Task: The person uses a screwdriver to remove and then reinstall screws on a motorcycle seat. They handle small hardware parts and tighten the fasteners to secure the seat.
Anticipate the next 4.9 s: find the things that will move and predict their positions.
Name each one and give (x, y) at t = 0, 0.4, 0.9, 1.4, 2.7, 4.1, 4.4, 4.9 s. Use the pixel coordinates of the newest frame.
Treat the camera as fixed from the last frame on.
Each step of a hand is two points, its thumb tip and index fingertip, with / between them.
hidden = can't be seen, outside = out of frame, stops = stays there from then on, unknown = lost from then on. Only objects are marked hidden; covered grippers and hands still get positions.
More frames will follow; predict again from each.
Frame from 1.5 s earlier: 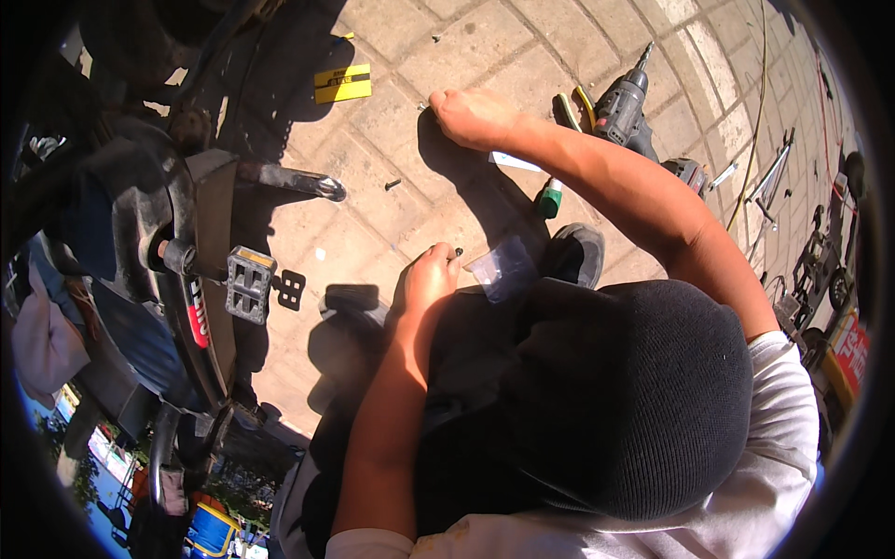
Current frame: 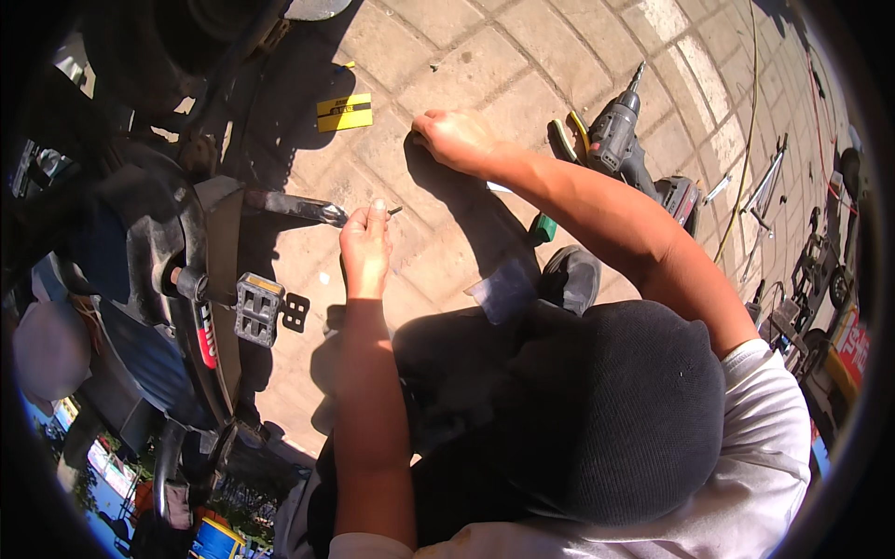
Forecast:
left hand: (379, 205)/(385, 218) (393, 208)/(385, 206) (394, 175)/(408, 169) (428, 113)/(453, 129) outside outside outside outside
right hand: (418, 141)/(425, 136) (448, 70)/(451, 78) (436, 163)/(433, 160) (439, 218)/(431, 181) unknown

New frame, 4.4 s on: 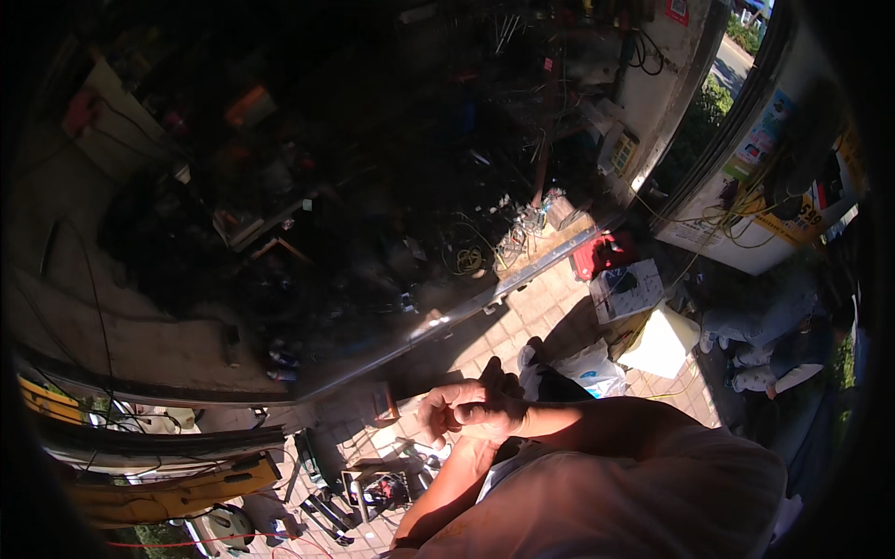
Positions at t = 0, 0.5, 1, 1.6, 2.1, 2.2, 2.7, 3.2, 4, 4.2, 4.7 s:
left hand: (495, 366)/(504, 379) (437, 210)/(440, 216) (392, 165)/(384, 157) (306, 186)/(298, 185) (304, 191)/(296, 189) (302, 194)/(295, 190) (301, 201)/(287, 193) (456, 407)/(453, 410) outside (663, 508)/(661, 503) (698, 461)/(697, 454)
right hand: (464, 412)/(427, 428) (446, 223)/(431, 229) (395, 184)/(387, 184) (368, 160)/(371, 157) (360, 163)/(360, 158) (358, 165)/(358, 160) (374, 177)/(376, 178) (467, 438)/(466, 433) outside outside outside

